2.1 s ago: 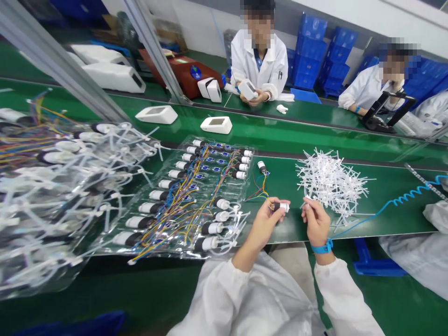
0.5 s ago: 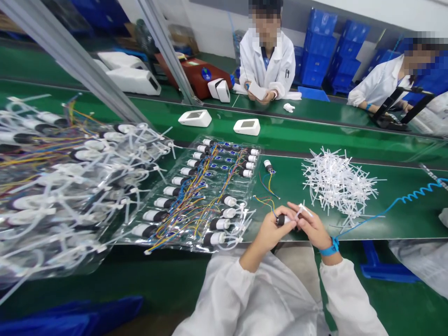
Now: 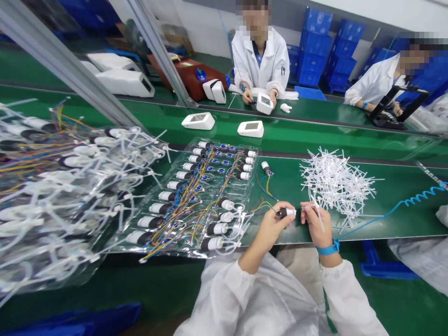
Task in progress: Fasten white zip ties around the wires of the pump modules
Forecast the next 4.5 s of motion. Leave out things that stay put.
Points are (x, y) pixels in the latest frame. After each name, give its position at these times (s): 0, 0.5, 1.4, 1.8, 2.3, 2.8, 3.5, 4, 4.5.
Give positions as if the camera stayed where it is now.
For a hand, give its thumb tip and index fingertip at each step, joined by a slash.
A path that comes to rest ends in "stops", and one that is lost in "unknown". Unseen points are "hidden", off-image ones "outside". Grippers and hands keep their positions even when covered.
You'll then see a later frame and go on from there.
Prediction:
white zip tie piece: (316, 206) (314, 212) (313, 213) (313, 213) (313, 213) (312, 215) (309, 213) (311, 215) (308, 216)
right hand: (305, 207)/(300, 206) (300, 211)/(301, 210) (299, 215)/(300, 215) (299, 215)/(301, 216) (299, 215)/(305, 216) (297, 216)/(303, 215) (295, 212)/(296, 210) (298, 215)/(297, 216) (297, 215)/(296, 216)

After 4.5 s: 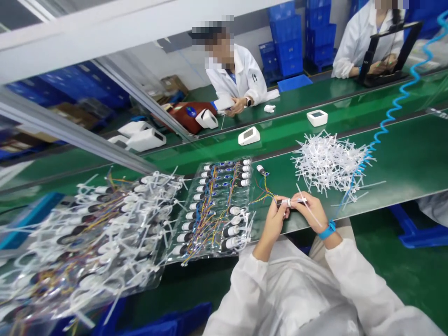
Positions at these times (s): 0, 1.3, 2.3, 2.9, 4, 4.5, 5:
black and white wired pump module: (283, 203) (280, 199) (283, 196) (286, 188) (285, 194) stops
white zip tie piece: (304, 200) (298, 190) (298, 187) (298, 187) (295, 191) (299, 193) (301, 193)
left hand: (287, 199)/(287, 202) (281, 196)/(282, 196) (280, 231)/(284, 223) (284, 181)/(287, 180) (287, 203)/(286, 200) stops
right hand: (291, 201)/(292, 202) (305, 188)/(296, 192) (297, 193)/(301, 187) (298, 193)/(299, 188) (292, 195)/(299, 192) (296, 194)/(299, 195) (299, 190)/(295, 200)

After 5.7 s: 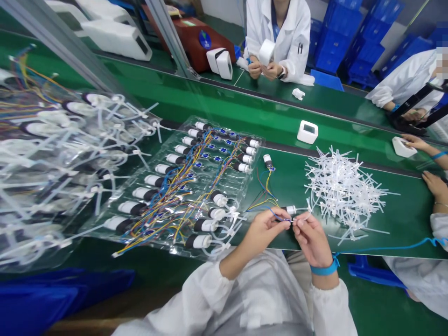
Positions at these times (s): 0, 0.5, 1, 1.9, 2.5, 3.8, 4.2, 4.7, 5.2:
black and white wired pump module: (289, 211) (288, 211) (291, 212) (291, 211) (292, 211) (293, 214) (294, 219) stops
white zip tie piece: (308, 211) (310, 211) (312, 212) (312, 212) (312, 213) (313, 218) (315, 222) (315, 223) (312, 221)
right hand: (297, 220)/(298, 223) (296, 223)/(300, 225) (295, 222)/(298, 221) (292, 222)/(297, 213) (289, 222)/(293, 214) (294, 223)/(287, 219) (300, 226)/(293, 223) (295, 228)/(292, 224) (290, 225)/(289, 224)

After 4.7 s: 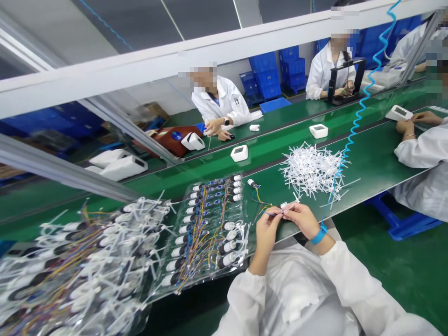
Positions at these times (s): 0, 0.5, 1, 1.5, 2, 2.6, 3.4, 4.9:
black and white wired pump module: (283, 206) (282, 207) (284, 206) (285, 206) (285, 207) (289, 217) (310, 215) (227, 213)
white zip tie piece: (298, 201) (296, 201) (298, 200) (297, 199) (298, 201) (299, 205) (319, 201) (242, 206)
left hand: (281, 214)/(280, 214) (280, 214)/(280, 213) (277, 214)/(283, 219) (283, 215)/(288, 206) (281, 216)/(286, 209) (292, 225)/(294, 207) (313, 232)/(306, 203) (222, 218)/(228, 210)
right hand: (282, 211)/(284, 212) (280, 212)/(283, 214) (292, 200)/(291, 205) (292, 199)/(290, 206) (297, 209)/(296, 205) (295, 210)/(294, 211) (314, 209)/(311, 212) (237, 212)/(242, 210)

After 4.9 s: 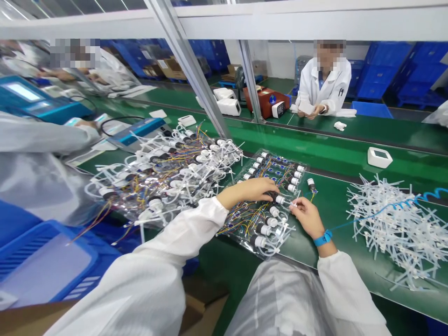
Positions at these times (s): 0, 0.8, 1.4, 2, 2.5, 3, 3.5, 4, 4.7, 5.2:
black and white wired pump module: (311, 185) (311, 185) (314, 190) (325, 216) stops
white zip tie piece: hidden hidden hidden hidden hidden hidden hidden hidden (350, 232) (342, 248)
left hand: (272, 200)/(279, 196) (297, 190)/(304, 188) (316, 216)/(315, 216) (316, 249)/(324, 233) (308, 236)/(319, 226) (320, 245)/(327, 244) (330, 258)/(340, 250) (332, 265)/(339, 260) (331, 253)/(337, 248) (328, 247)/(331, 241)
right hand: (288, 206)/(291, 207) (334, 197)/(321, 201) (359, 231)/(342, 233) (354, 238)/(347, 232) (347, 240)/(344, 233) (347, 240)/(346, 225) (348, 236)/(347, 225) (352, 216)/(356, 213) (349, 229)/(347, 228) (343, 247)/(330, 248)

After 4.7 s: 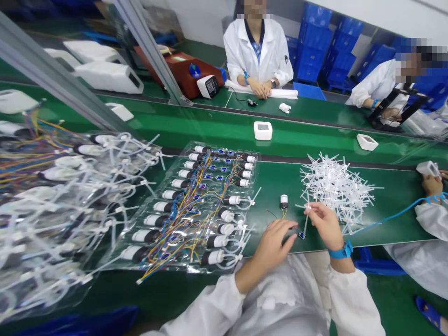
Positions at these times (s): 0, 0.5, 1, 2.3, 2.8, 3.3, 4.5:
black and white wired pump module: (284, 202) (285, 201) (284, 203) (284, 203) (284, 203) (286, 203) (287, 221)
white zip tie piece: (307, 210) (303, 227) (294, 234) (296, 233) (297, 225) (311, 222) (319, 219)
left hand: (294, 235)/(299, 228) (291, 230)/(293, 224) (292, 231)/(291, 233) (295, 233)/(292, 231) (292, 230)/(289, 230) (306, 225)/(306, 225) (294, 225)/(298, 213)
right hand: (306, 208)/(305, 207) (303, 226)/(293, 230) (297, 235)/(293, 234) (298, 232)/(295, 234) (309, 229)/(302, 223) (307, 224)/(304, 226) (308, 223)/(309, 221)

